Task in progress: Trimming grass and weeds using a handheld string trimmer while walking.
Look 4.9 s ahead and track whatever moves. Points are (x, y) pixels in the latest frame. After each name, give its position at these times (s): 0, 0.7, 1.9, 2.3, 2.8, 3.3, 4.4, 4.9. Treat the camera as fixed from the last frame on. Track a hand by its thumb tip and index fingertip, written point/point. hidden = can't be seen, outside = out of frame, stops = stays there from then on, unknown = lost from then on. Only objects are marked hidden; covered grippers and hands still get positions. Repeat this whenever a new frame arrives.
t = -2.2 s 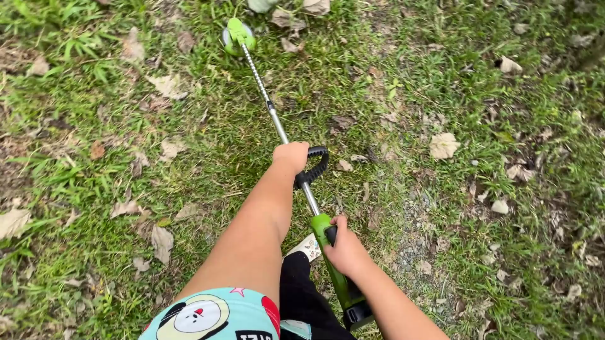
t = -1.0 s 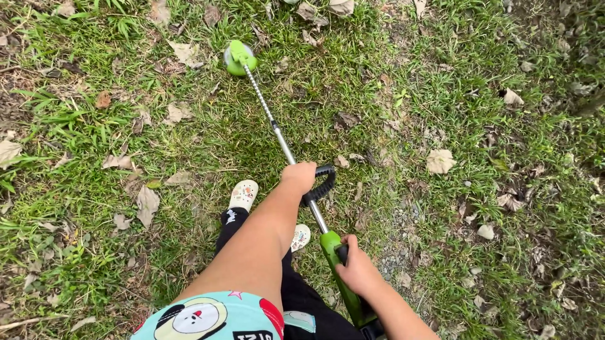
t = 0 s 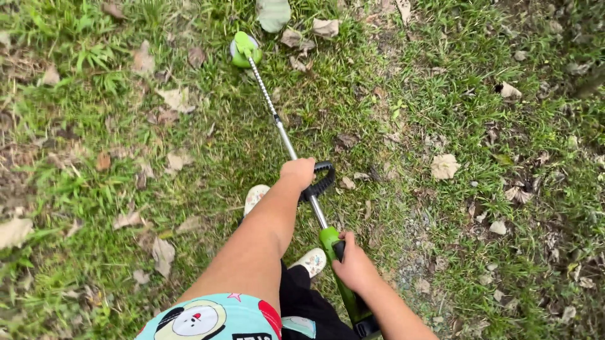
green string trimmer: (291, 151) (251, 102) (350, 127) (329, 124) (296, 116) (339, 128) (376, 117) (358, 84)
left hand: (313, 177)/(310, 174) (279, 130)/(275, 130) (357, 157)/(360, 156) (345, 157)/(341, 154) (320, 144)/(312, 143) (353, 159)/(347, 155) (378, 147)/(378, 147) (364, 119)/(362, 118)
right hand: (336, 264)/(340, 239) (297, 206)/(301, 188) (351, 240)/(362, 224) (350, 236)/(356, 217) (341, 224)/(342, 205) (359, 240)/(366, 222) (384, 223)/(391, 209) (370, 188)/(377, 174)

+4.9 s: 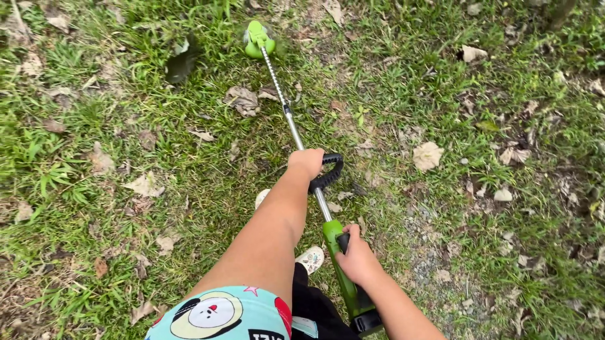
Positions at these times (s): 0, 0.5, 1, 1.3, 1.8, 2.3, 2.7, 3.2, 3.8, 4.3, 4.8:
green string trimmer: (299, 142) (268, 143) (279, 154) (308, 162) (335, 184) (295, 189) (263, 183) (199, 165) (192, 174) (218, 190) (185, 194)
left hand: (319, 167)/(318, 166) (298, 164)/(293, 163) (306, 173)/(301, 170) (332, 184)/(326, 179) (355, 205)/(349, 199) (321, 203)/(315, 199) (293, 194)/(289, 192) (237, 177)/(234, 176) (236, 183)/(231, 181) (259, 195)/(253, 196) (230, 196)/(224, 196)
right hand: (339, 255)/(343, 234) (327, 250)/(326, 227) (334, 263)/(337, 240) (355, 275)/(359, 254) (374, 302)/(380, 279) (353, 296)/(356, 274) (328, 284)/(330, 262) (266, 262)/(269, 240) (264, 268)/(265, 246) (294, 283)/(291, 260) (272, 274)/(268, 254)

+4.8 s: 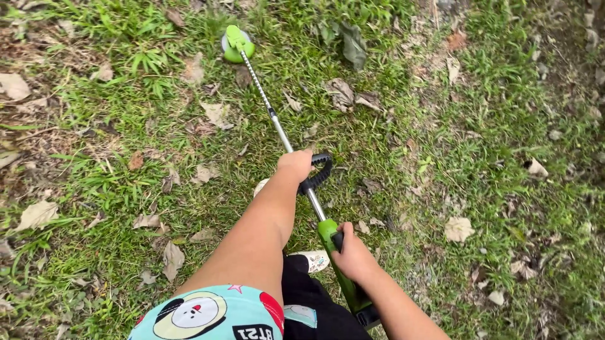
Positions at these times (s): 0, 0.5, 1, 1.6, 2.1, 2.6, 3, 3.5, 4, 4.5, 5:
green string trimmer: (286, 144) (261, 132) (274, 131) (287, 140) (278, 136) (268, 134) (267, 129) (302, 118) (351, 126) (396, 149) (385, 151)
left hand: (314, 167)/(306, 164) (295, 153)/(286, 151) (305, 154)/(299, 152) (317, 163)/(310, 160) (309, 158)/(303, 155) (300, 155)/(297, 147) (300, 152)/(293, 149) (317, 151)/(320, 148) (359, 157)/(359, 155) (401, 182)/(396, 177) (393, 183)/(388, 179)
right hand: (335, 253)/(337, 234) (320, 236)/(323, 215) (319, 235)/(327, 220) (333, 248)/(338, 228) (322, 240)/(331, 223) (316, 234)/(325, 219) (315, 235)/(322, 215) (323, 231)/(332, 214) (352, 240)/(361, 222) (386, 257)/(396, 244) (391, 263)/(399, 249)

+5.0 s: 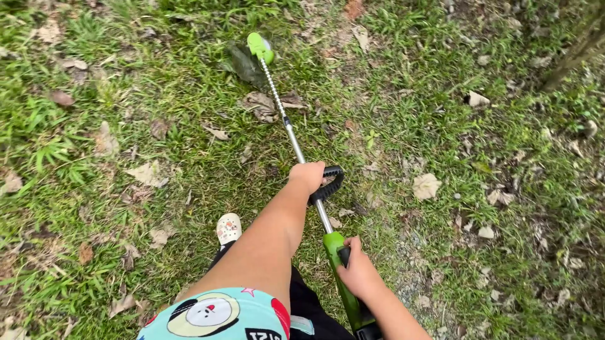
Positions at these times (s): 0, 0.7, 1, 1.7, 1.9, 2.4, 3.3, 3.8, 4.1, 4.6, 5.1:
green string trimmer: (300, 155) (258, 147) (281, 138) (292, 113) (274, 98) (255, 73) (316, 84) (299, 83) (284, 87) (260, 101) (222, 101)
left hand: (324, 180)/(318, 178) (289, 170)/(282, 166) (311, 161)/(303, 157) (310, 144)/(310, 142) (294, 131)/(293, 128) (284, 106)/(277, 104) (326, 120)/(327, 116) (318, 119)/(314, 117) (307, 121)/(303, 119) (292, 127)/(284, 127) (260, 123)/(253, 122)
right hand: (339, 266)/(344, 247) (317, 252)/(318, 232) (331, 244)/(334, 224) (324, 225)/(329, 206) (309, 208)/(315, 186) (290, 179)/(298, 160) (311, 192)/(323, 179) (314, 191)/(322, 175) (311, 197)/(317, 179) (309, 205)/(312, 186) (290, 195)/(292, 177)

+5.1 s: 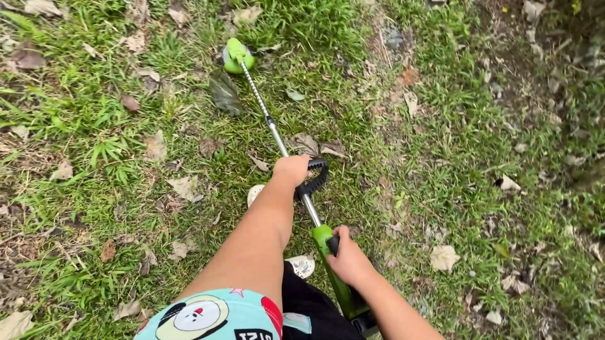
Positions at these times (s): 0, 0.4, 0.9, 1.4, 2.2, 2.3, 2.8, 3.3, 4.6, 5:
green string trimmer: (283, 149) (287, 139) (308, 132) (283, 125) (285, 105) (296, 104) (348, 118) (380, 128) (340, 111) (355, 119)
left hand: (310, 173)/(303, 171) (315, 165)/(307, 162) (330, 163)/(325, 160) (308, 152)/(303, 144) (311, 134)/(303, 131) (319, 134)/(311, 131) (363, 150)/(359, 147) (391, 163)/(384, 157) (361, 141)/(353, 139) (374, 150)/(367, 147)
right hand: (329, 257)/(333, 238) (330, 249)/(333, 229) (331, 241)/(339, 223) (319, 230)/(326, 212) (321, 212)/(326, 194) (327, 212)/(333, 195) (362, 227)/(371, 212) (383, 234)/(392, 220) (377, 217)/(380, 198) (386, 226)/(389, 210)

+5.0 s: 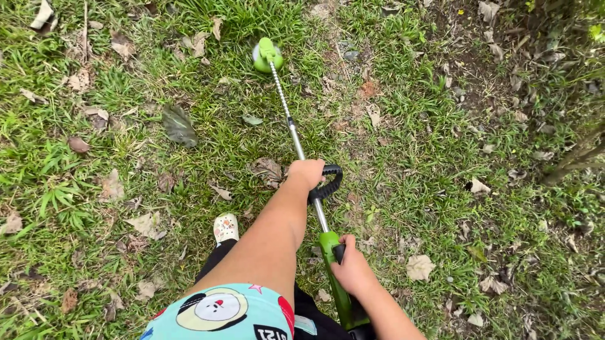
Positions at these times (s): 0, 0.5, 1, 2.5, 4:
green string trimmer: (300, 152) (280, 163) (222, 168) (201, 182) (205, 196)
left hand: (324, 180)/(318, 177) (309, 185)/(303, 184) (259, 183)/(255, 182) (241, 197)/(236, 194) (247, 212)/(238, 210)
right hand: (335, 264)/(339, 245) (328, 274)/(332, 253) (289, 268)/(290, 246) (255, 288)/(262, 265) (263, 307)/(268, 285)

